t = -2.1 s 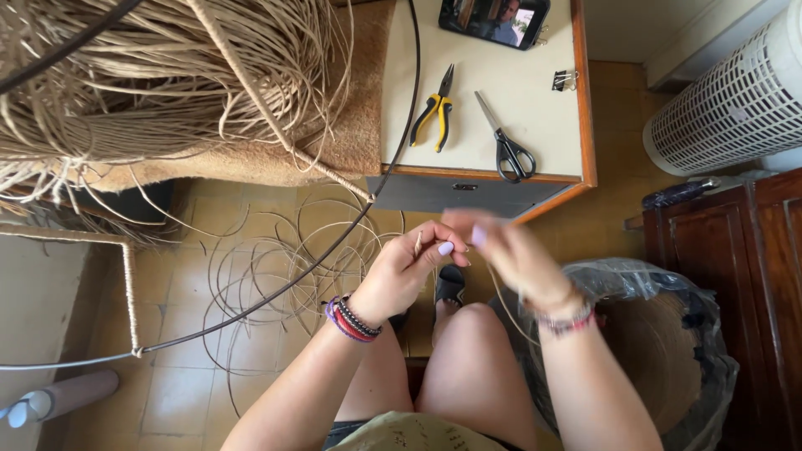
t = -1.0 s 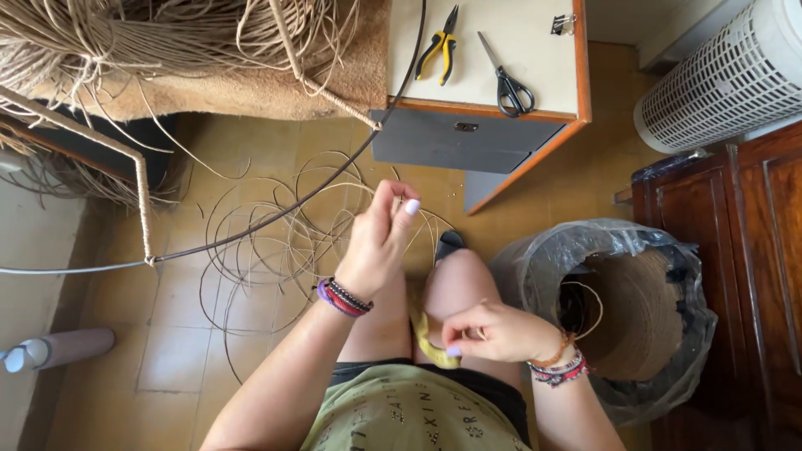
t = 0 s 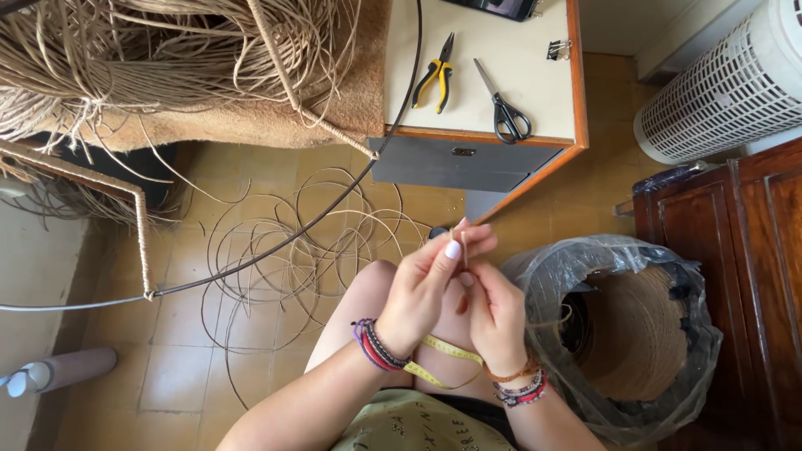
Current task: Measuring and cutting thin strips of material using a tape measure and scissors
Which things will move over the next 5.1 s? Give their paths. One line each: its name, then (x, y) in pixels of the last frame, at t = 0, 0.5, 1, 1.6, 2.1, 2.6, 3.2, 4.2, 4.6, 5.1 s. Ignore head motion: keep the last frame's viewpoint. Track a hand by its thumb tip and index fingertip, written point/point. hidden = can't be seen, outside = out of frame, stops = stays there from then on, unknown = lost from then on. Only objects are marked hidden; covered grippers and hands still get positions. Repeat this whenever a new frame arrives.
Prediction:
bunch of thin tan cord strips: (459, 248) (464, 258) (458, 290) (476, 294) (480, 254) (502, 306) (500, 299) (465, 264) (492, 294) (467, 278)
left hand: (460, 246)/(491, 230) (469, 260)/(498, 254) (444, 242)/(476, 252) (432, 256)/(459, 230) (340, 235)/(340, 233) (479, 318)/(490, 305) (499, 327)/(513, 266) (341, 261)/(335, 254) (478, 313)/(493, 274) (393, 280)/(391, 228)
right hand: (464, 271)/(450, 273) (474, 288)/(458, 288) (476, 297)/(462, 294) (521, 305)/(513, 306) (629, 300)/(611, 296) (513, 313)/(510, 309) (509, 296)/(503, 299) (594, 292)/(583, 297) (494, 298)/(490, 303) (528, 288)/(520, 291)

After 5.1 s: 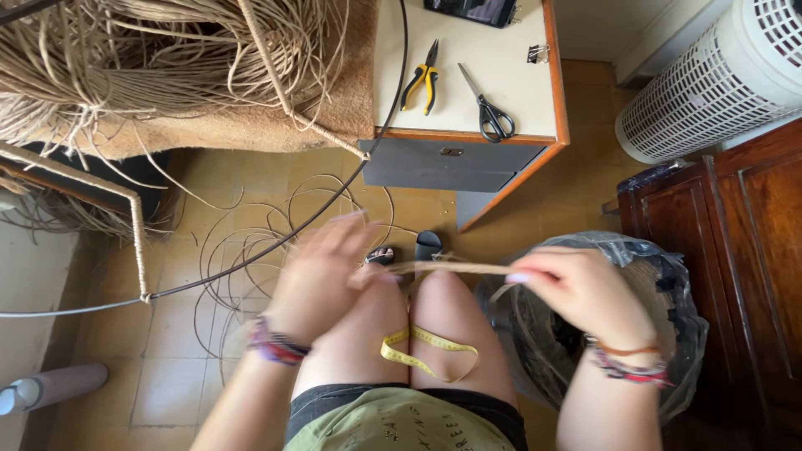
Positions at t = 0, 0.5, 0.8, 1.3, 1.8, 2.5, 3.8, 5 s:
bunch of thin tan cord strips: (457, 267) (445, 232) (466, 241) (477, 258) (474, 272) (470, 259) (440, 255) (446, 258)
left hand: (386, 272)/(382, 223) (306, 231)/(303, 234) (411, 256)/(383, 186) (441, 278)/(452, 254) (473, 316)/(468, 224) (465, 300)/(478, 229) (354, 252)/(369, 218) (371, 262)/(369, 262)
right hand: (516, 274)/(509, 277) (582, 267)/(575, 266) (511, 264)/(505, 263) (521, 264)/(519, 267) (478, 278)/(480, 275) (474, 268)/(478, 275) (494, 262)/(488, 265) (525, 265)/(514, 269)

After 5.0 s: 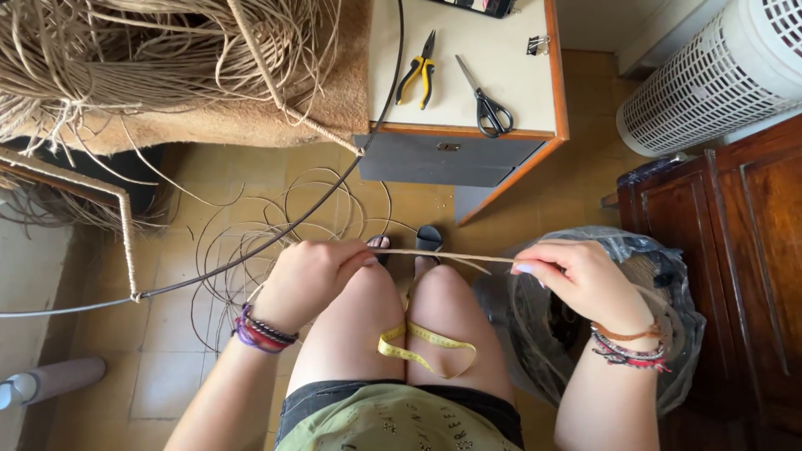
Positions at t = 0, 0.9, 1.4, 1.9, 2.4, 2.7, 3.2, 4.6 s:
black-handled scissors: (484, 101) (484, 101) (484, 101) (479, 109) (498, 229) (485, 236) (476, 250) (482, 106)
bunch of thin tan cord strips: (441, 256) (436, 229) (469, 196) (437, 183) (428, 177) (455, 217) (453, 251) (432, 175)
left hand: (365, 260)/(364, 260) (387, 235)/(384, 242) (460, 212)/(460, 203) (429, 188)/(430, 190) (418, 183)/(422, 191) (443, 221)/(445, 218) (445, 249)/(457, 262) (431, 188)/(446, 193)
right hand: (521, 263)/(511, 267) (493, 237)/(489, 243) (480, 196)/(470, 197) (487, 149)/(498, 114) (494, 273)/(473, 255) (474, 273)/(459, 252) (468, 283)/(449, 266) (477, 226)/(475, 229)

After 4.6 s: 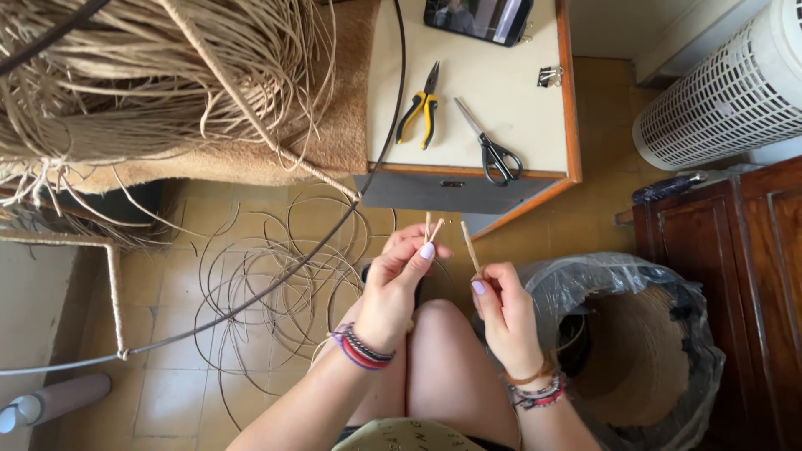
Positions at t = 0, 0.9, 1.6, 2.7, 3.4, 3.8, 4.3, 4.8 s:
bunch of thin tan cord strips: (431, 233) (443, 277) (449, 302) (448, 319) (439, 316) (461, 307) (467, 321) (440, 316)
left hand: (430, 248)/(447, 253) (443, 298)/(463, 299) (352, 299)/(233, 281) (381, 330)/(372, 283) (404, 315)/(382, 290) (362, 301)/(367, 301) (451, 352)/(457, 333) (348, 331)/(373, 274)
right hand: (480, 283)/(478, 285) (459, 324)/(440, 301) (491, 327)/(487, 340) (533, 337)/(519, 341) (519, 331)/(501, 324) (568, 331)/(553, 329) (490, 330)/(476, 330) (517, 335)/(517, 336)

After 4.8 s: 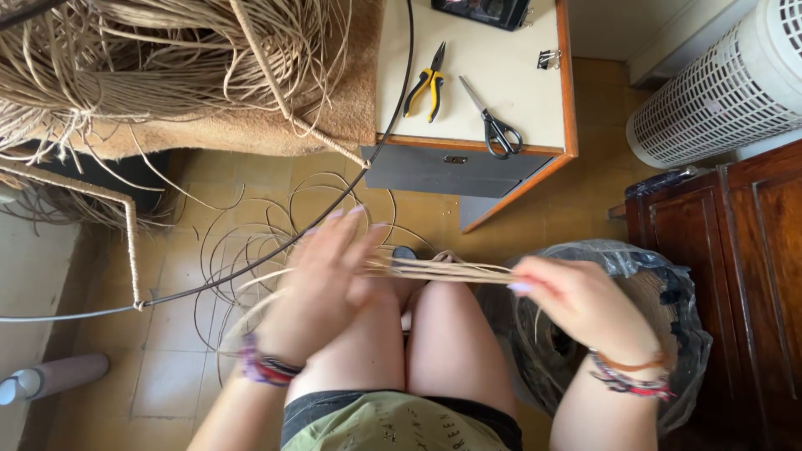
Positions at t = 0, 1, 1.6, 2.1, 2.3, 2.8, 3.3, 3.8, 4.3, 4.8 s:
bunch of thin tan cord strips: (445, 271) (460, 268) (470, 274) (479, 280) (475, 275) (467, 284) (454, 237) (463, 256) (485, 280) (454, 279)
left hand: (358, 283)/(383, 228) (395, 274)/(408, 269) (429, 294)/(450, 285) (486, 311)/(489, 247) (422, 274)/(434, 266) (469, 313)/(473, 247) (335, 253)/(334, 253) (369, 259)/(383, 257) (480, 299)/(474, 283) (431, 302)/(425, 240)
right hand: (518, 286)/(517, 288) (516, 279)/(507, 276) (494, 289)/(494, 290) (497, 291)/(481, 283) (531, 288)/(514, 287) (486, 293)/(474, 288) (567, 287)/(562, 300) (553, 292)/(541, 290) (499, 291)/(488, 290) (494, 291)/(488, 289)

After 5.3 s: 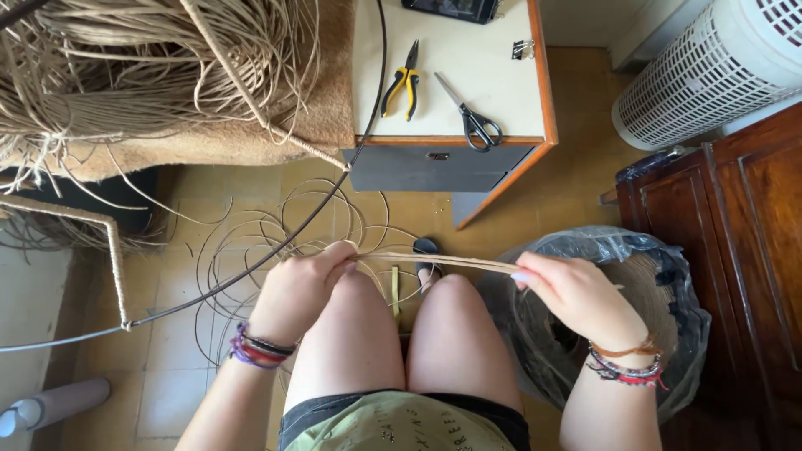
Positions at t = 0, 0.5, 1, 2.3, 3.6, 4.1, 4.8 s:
black-handled scissors: (470, 115) (470, 115) (470, 115) (480, 263) (497, 152) (482, 102) (479, 100)
bunch of thin tan cord strips: (432, 259) (441, 287) (450, 271) (422, 221) (440, 226) (432, 212) (255, 279)
single tan cord strand: hidden hidden hidden hidden (464, 268) (456, 248) (475, 219)
left hand: (349, 266)/(355, 257) (434, 299)/(434, 279) (441, 291)/(441, 270) (399, 233)/(407, 255) (426, 237)/(427, 260) (417, 222)/(417, 246) (328, 251)/(333, 245)
right hand: (523, 275)/(511, 268) (464, 291)/(452, 286) (475, 272)/(461, 269) (491, 299)/(461, 287) (491, 185)/(509, 162) (491, 124)/(494, 110) (477, 234)/(461, 231)

